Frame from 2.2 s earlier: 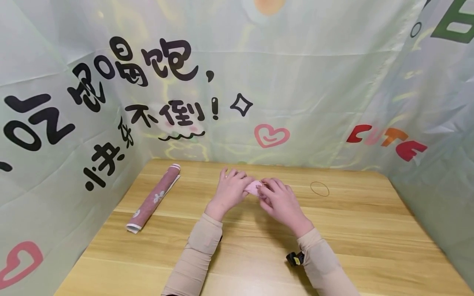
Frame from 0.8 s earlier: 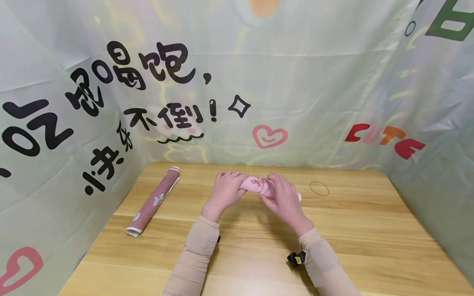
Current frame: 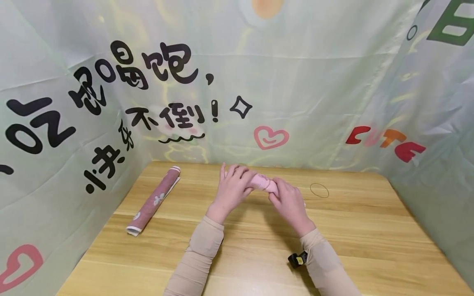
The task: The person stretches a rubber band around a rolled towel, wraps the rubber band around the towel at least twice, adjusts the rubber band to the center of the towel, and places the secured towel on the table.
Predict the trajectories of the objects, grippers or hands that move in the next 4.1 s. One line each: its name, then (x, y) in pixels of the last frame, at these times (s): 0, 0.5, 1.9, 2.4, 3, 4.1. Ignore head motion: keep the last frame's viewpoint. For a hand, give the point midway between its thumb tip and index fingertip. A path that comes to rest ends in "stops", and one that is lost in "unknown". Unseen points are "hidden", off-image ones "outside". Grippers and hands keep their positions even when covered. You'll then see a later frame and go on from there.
right hand: (276, 187) (273, 190) (264, 194) (269, 193) (274, 191) (275, 189)

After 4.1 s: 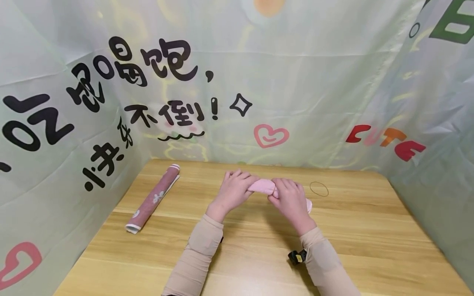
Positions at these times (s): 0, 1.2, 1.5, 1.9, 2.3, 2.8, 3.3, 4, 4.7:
light pink rolled towel: (268, 187) (267, 183) (264, 181) (261, 179) (258, 175) (252, 170) (248, 168) (245, 171) (244, 175)
thin brown rubber band: (274, 189) (267, 183) (264, 181) (261, 178) (258, 175) (252, 169) (248, 167) (245, 171) (243, 175)
left hand: (262, 185) (254, 180) (249, 177) (245, 175) (243, 172) (238, 166) (235, 165) (235, 169) (233, 173)
right hand: (275, 188) (286, 187) (287, 185) (288, 183) (285, 180) (279, 172) (274, 171) (267, 174) (267, 177)

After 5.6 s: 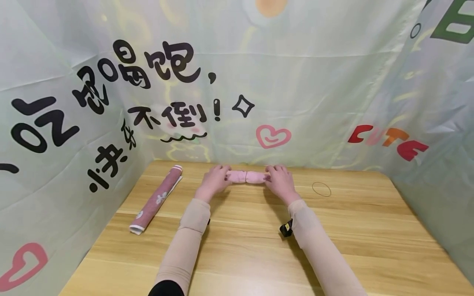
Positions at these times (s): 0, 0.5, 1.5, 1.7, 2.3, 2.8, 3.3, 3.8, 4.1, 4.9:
left hand: (235, 176) (226, 173) (197, 168) (190, 169) (174, 170) (175, 169) (175, 175) (175, 183) (177, 187) (183, 190)
right hand: (269, 176) (274, 178) (308, 177) (317, 177) (329, 179) (332, 181) (332, 184) (334, 190) (334, 192) (337, 194)

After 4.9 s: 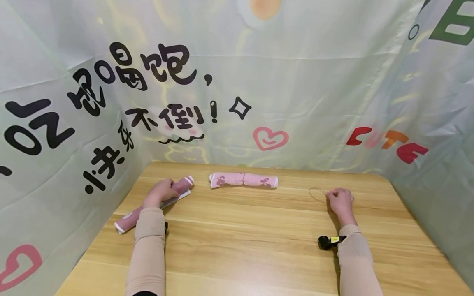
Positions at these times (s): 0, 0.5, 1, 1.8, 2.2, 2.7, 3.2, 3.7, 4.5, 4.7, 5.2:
mauve rolled towel with flowers: (156, 203) (159, 203) (169, 197) (192, 193) (200, 193) (207, 195) (216, 197) (221, 199) (225, 203) stops
thin brown rubber band: (318, 195) (319, 195) (319, 195) (320, 192) (320, 192) (311, 188) (309, 186) (302, 189) (272, 192) (270, 194) (264, 195)
left hand: (180, 192) (182, 189) (191, 183) (214, 181) (223, 182) (230, 184) (238, 188) (243, 191) (250, 195) stops
right hand: (335, 196) (335, 195) (335, 192) (331, 187) (328, 183) (324, 182) (321, 179) (313, 178) (273, 188) (267, 189) (264, 194)

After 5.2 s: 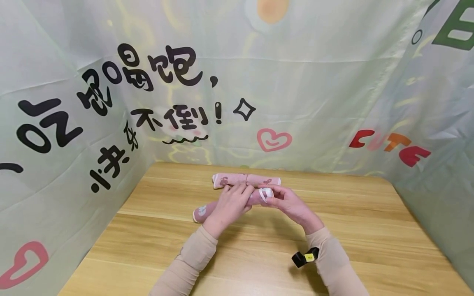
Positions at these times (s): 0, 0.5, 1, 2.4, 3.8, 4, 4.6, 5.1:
thin brown rubber band: (268, 196) (265, 193) hidden hidden hidden hidden (257, 197) (247, 199)
left hand: (255, 198) (254, 198) (255, 198) (263, 191) (262, 194) (261, 193) (256, 189) (249, 181)
right hand: (267, 195) (264, 194) (258, 199) (270, 192) (263, 193) (262, 194) (257, 198) (249, 210)

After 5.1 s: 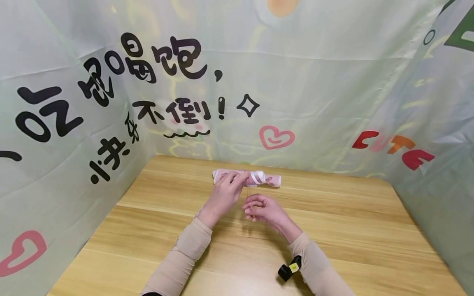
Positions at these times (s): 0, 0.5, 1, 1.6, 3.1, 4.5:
thin brown rubber band: (248, 197) (246, 193) (255, 184) (257, 180) (257, 189) (251, 182)
left hand: (251, 179) (244, 174) (241, 172) (241, 173) (256, 191) (253, 183)
right hand: (249, 207) (258, 208) (272, 189) (271, 180) (255, 190) (263, 188)

